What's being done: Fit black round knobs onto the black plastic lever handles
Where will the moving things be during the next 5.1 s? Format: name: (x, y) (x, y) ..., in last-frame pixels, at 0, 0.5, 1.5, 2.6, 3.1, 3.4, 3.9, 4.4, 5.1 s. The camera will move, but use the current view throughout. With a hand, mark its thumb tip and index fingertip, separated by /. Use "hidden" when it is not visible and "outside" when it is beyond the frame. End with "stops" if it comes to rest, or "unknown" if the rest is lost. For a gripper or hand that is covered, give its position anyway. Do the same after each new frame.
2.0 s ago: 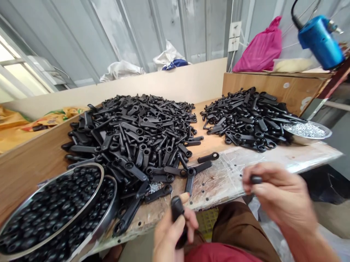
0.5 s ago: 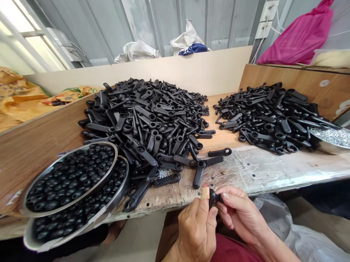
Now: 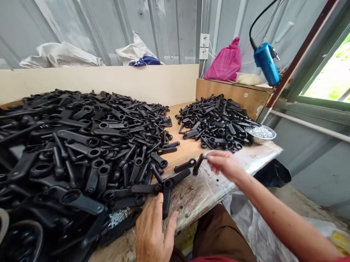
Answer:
black plastic lever handle: (166, 198) (167, 196) hidden outside (162, 242) (172, 227) (158, 241) (156, 241) (217, 157)
black round knob: hidden hidden hidden (84, 249) (182, 223) (186, 217) (173, 229) (169, 228) (195, 186)
left hand: (172, 214)/(160, 195) (164, 206)/(162, 193) unknown
right hand: (205, 160)/(205, 161) (194, 149)/(194, 148) outside (85, 246)/(102, 242) (182, 235)/(178, 224) (188, 221)/(181, 216) (174, 228)/(169, 228) (170, 228)/(166, 232) (210, 153)/(211, 156)

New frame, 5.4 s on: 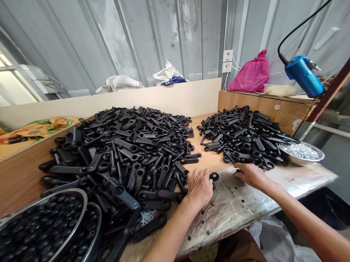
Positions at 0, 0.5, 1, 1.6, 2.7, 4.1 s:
black round knob: (227, 189) (235, 177) stops
black plastic lever handle: (204, 190) (201, 195) outside hidden (186, 226) (191, 212)
black round knob: hidden hidden hidden hidden (199, 220) (199, 211)
left hand: (210, 182)/(210, 177) (203, 217)/(202, 207) outside unknown
right hand: (238, 173)/(236, 172) (212, 192)/(205, 188) unknown

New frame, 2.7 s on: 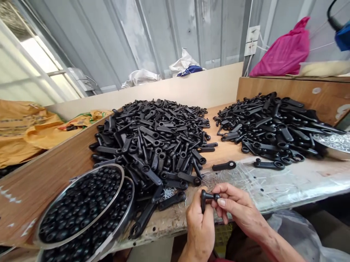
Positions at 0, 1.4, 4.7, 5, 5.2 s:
black plastic lever handle: (203, 201) (208, 191) hidden hidden hidden
left hand: (207, 201)/(209, 193) (209, 197)/(203, 180) unknown
right hand: (218, 199)/(213, 196) (218, 188)/(212, 192) unknown

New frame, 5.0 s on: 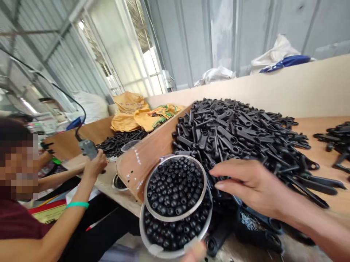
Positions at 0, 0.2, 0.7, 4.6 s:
right hand: (222, 184)/(213, 182) (179, 200)/(172, 182) (171, 180)/(171, 178) outside

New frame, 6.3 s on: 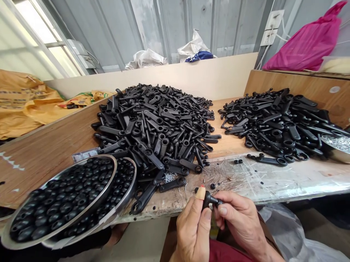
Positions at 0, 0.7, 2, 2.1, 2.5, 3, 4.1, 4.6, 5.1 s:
black plastic lever handle: (207, 205) (217, 206) (210, 186) (209, 185) (230, 172) hidden hidden hidden hidden
black round knob: (220, 203) (224, 206) (219, 188) (219, 188) (243, 163) hidden hidden hidden hidden
black plastic lever handle: (172, 185) (172, 185) (172, 185) (172, 185) (172, 185) (172, 185) (169, 184) (192, 231) (191, 217)
black round knob: (212, 186) (212, 186) (212, 186) (212, 186) (212, 186) (212, 186) (224, 187) (205, 236) (212, 230)
left hand: (205, 211)/(201, 188) (212, 214)/(213, 187) (209, 189)/(208, 174) (207, 185)/(205, 173) (210, 187)/(203, 170) (182, 184)/(182, 173) (172, 184)/(179, 178) (194, 239)/(204, 225) (191, 222)/(191, 206)
right hand: (218, 209)/(214, 204) (226, 204)/(219, 206) (222, 178)/(218, 191) (223, 177)/(214, 185) (238, 164)/(230, 161) (226, 178)/(225, 182) (222, 193)/(218, 186) (209, 244)/(201, 236) (213, 242)/(204, 239)

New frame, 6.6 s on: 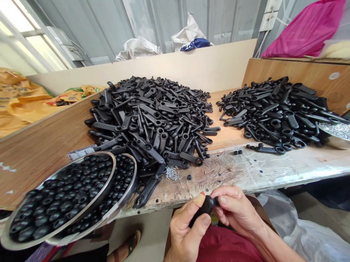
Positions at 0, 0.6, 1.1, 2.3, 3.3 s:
black plastic lever handle: (202, 210) (227, 152) hidden hidden hidden
black round knob: (217, 201) (238, 146) hidden hidden hidden
black plastic lever handle: (178, 163) (178, 163) (178, 163) (187, 151) (200, 208)
black round knob: (236, 153) (236, 153) (236, 153) (255, 162) (215, 198)
left hand: (206, 216)/(206, 198) (195, 186)/(182, 167) unknown
right hand: (220, 201)/(212, 200) (238, 144)/(237, 150) (240, 151)/(236, 152) (254, 165)/(249, 159) (220, 202)/(211, 196)

